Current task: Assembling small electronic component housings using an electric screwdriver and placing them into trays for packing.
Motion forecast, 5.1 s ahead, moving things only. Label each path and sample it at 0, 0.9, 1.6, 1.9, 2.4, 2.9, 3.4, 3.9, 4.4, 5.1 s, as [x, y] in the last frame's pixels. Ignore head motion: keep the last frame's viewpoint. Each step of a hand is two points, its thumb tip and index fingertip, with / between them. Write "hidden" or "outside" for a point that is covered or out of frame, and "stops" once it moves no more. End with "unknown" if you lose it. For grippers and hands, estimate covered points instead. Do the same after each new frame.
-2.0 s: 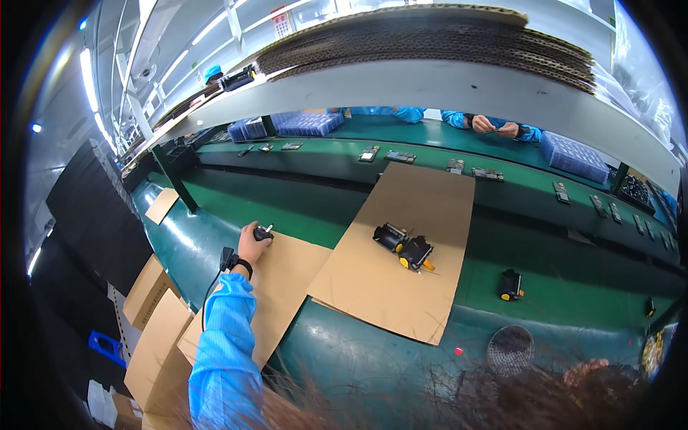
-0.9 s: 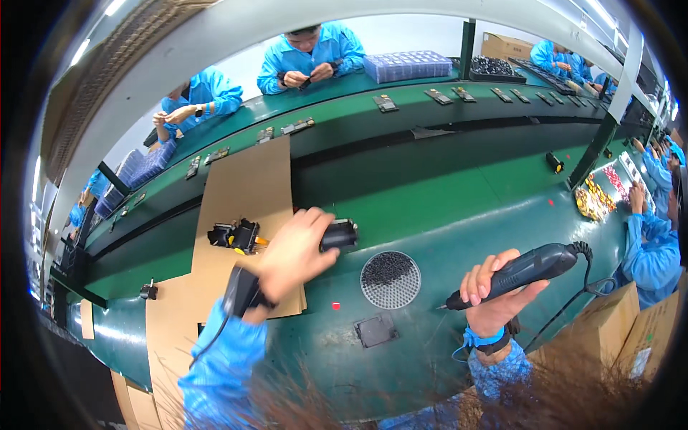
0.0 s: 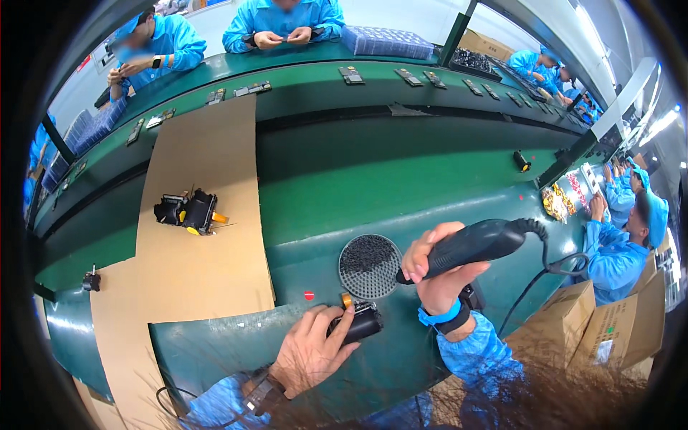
black electric screwdriver: [468, 246] [482, 280] [438, 291] [435, 293] [429, 299] [463, 265] [446, 268] [442, 269] [468, 289] [427, 325]
right hand: [498, 271]/[432, 233] [530, 301]/[454, 272] [482, 321]/[401, 286] [472, 324]/[395, 288] [457, 335]/[385, 299] [505, 293]/[433, 259] [487, 296]/[410, 265] [480, 300]/[407, 268] [514, 316]/[434, 283] [458, 361]/[374, 320]

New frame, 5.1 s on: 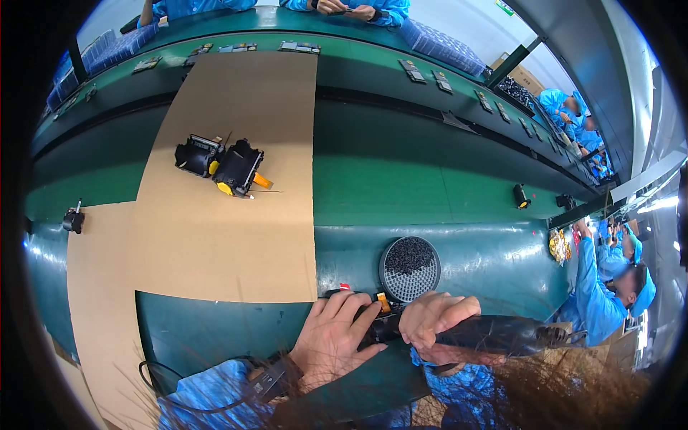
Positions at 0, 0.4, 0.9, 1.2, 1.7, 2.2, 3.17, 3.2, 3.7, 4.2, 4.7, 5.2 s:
black electric screwdriver: [489, 333] [476, 327] [474, 308] [517, 278] [510, 276] [509, 276] [510, 280] [510, 281] [524, 285] [518, 288] [513, 282] [506, 273]
black housing with yellow wheel: [383, 326] [379, 326] [360, 320] [267, 322] [130, 298] [65, 269] [69, 245] stops
black housing with yellow wheel: [198, 156] [198, 156] [198, 156] [198, 156] [198, 156] [198, 156] [198, 156] [207, 160] [241, 266] [387, 325] [384, 321] [388, 326]
left hand: [379, 348]/[377, 306] [379, 345]/[377, 306] [363, 332]/[369, 299] [375, 353]/[370, 312] [302, 372]/[300, 336] [75, 278]/[54, 256] [188, 192]/[209, 142] [184, 188]/[206, 140] [250, 314]/[227, 248] [379, 347]/[384, 308] [373, 347]/[384, 310] [373, 350]/[384, 313]
right hand: [504, 365]/[444, 325] [493, 364]/[432, 324] [490, 332]/[429, 300] [527, 301]/[490, 266] [522, 295]/[486, 265] [530, 283]/[497, 268] [534, 290]/[499, 272] [533, 290]/[498, 272] [544, 302]/[505, 274] [541, 309]/[500, 275] [536, 307]/[491, 270] [529, 295]/[481, 263]

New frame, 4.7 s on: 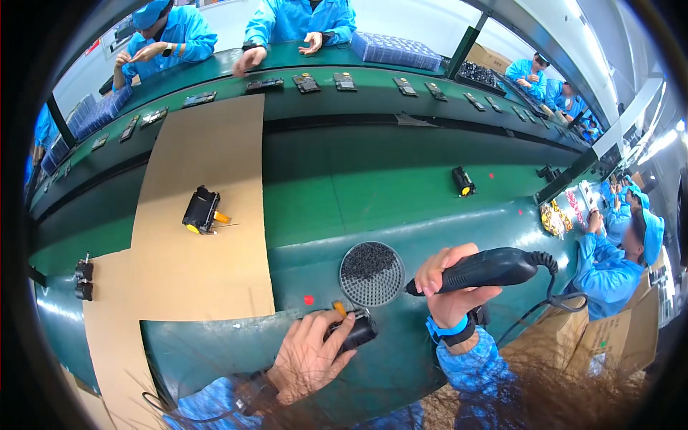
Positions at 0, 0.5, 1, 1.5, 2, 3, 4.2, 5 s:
black electric screwdriver: [476, 271] [469, 263] [494, 287] [454, 311] [441, 316] [474, 255] [433, 320] [422, 325]
right hand: [510, 295]/[449, 262] [500, 282]/[441, 257] [535, 310]/[469, 276] [494, 340]/[418, 303] [468, 352]/[398, 313] [505, 272]/[453, 246] [476, 353]/[397, 313] [456, 357]/[380, 319]

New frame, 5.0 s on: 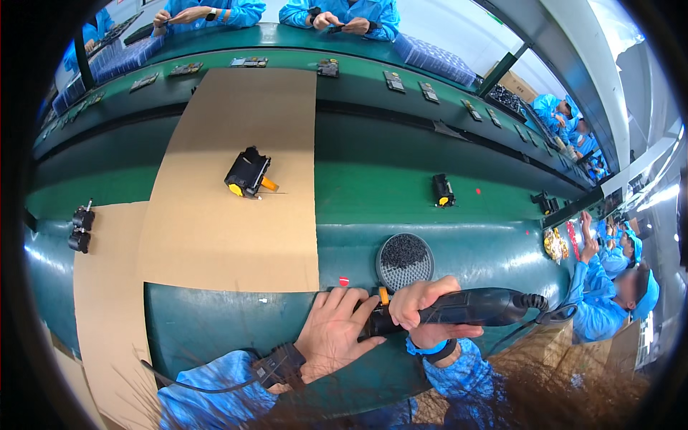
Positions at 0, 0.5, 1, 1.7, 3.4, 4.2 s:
black electric screwdriver: [464, 307] [494, 298] [503, 293] [509, 292] [485, 273] [502, 260]
black housing with yellow wheel: [380, 320] [388, 321] [289, 340] [82, 263] stops
black housing with yellow wheel: [443, 190] [443, 190] [443, 190] [443, 190] [431, 312] [403, 314]
left hand: [379, 340]/[377, 300] [375, 341]/[378, 307] [280, 363]/[294, 338] [95, 272]/[71, 247] [386, 325]/[397, 282] [372, 342]/[384, 304]
right hand: [490, 337]/[427, 300] [522, 321]/[471, 290] [527, 311]/[486, 283] [520, 315]/[481, 287] [474, 288]/[460, 267] [526, 284]/[477, 250]

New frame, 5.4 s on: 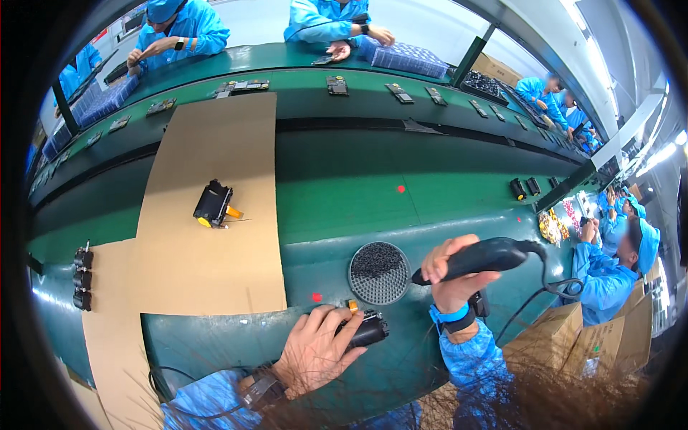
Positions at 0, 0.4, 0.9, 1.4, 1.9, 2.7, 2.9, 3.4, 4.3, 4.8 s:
black electric screwdriver: [473, 259] [464, 308] [447, 313] [444, 311] [453, 292] [470, 258] [473, 250] [481, 255] [439, 315] [420, 332]
black housing with yellow wheel: [367, 329] [363, 330] [363, 330] [365, 329] [363, 330] [366, 330] [366, 329] [363, 332] [358, 332] [352, 336]
right hand: [511, 281]/[454, 252] [509, 337]/[431, 303] [490, 346]/[414, 307] [479, 345]/[405, 311] [502, 310]/[430, 286] unknown

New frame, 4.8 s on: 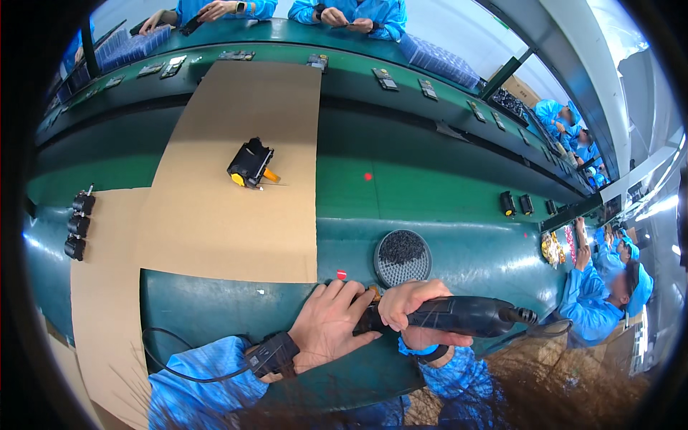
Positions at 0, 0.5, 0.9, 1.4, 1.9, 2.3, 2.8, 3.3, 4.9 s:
black electric screwdriver: [454, 315] [513, 273] [497, 263] [488, 252] [486, 249] [493, 251] [482, 255] [482, 261] [485, 239]
black housing with yellow wheel: [371, 317] [384, 316] [325, 338] [295, 364] [74, 286] [72, 262] [61, 280] [71, 285] hidden
black housing with yellow wheel: [251, 163] [251, 163] [251, 163] [251, 163] [251, 163] [251, 163] [251, 163] [245, 172] [301, 192]
left hand: [374, 334]/[371, 294] [370, 328]/[370, 291] [319, 334]/[318, 296] [271, 358]/[280, 317] [89, 287]/[68, 266] [89, 263]/[69, 247] [89, 238]/[64, 217] [217, 188]/[260, 163] [454, 203]/[473, 197]
right hand: [478, 352]/[412, 308] [538, 284]/[504, 265] [510, 268]/[478, 253] [493, 261]/[463, 245] [498, 260]/[468, 246] [502, 264]/[468, 244] [501, 264]/[467, 245] [500, 273]/[461, 247] [475, 237]/[472, 236]

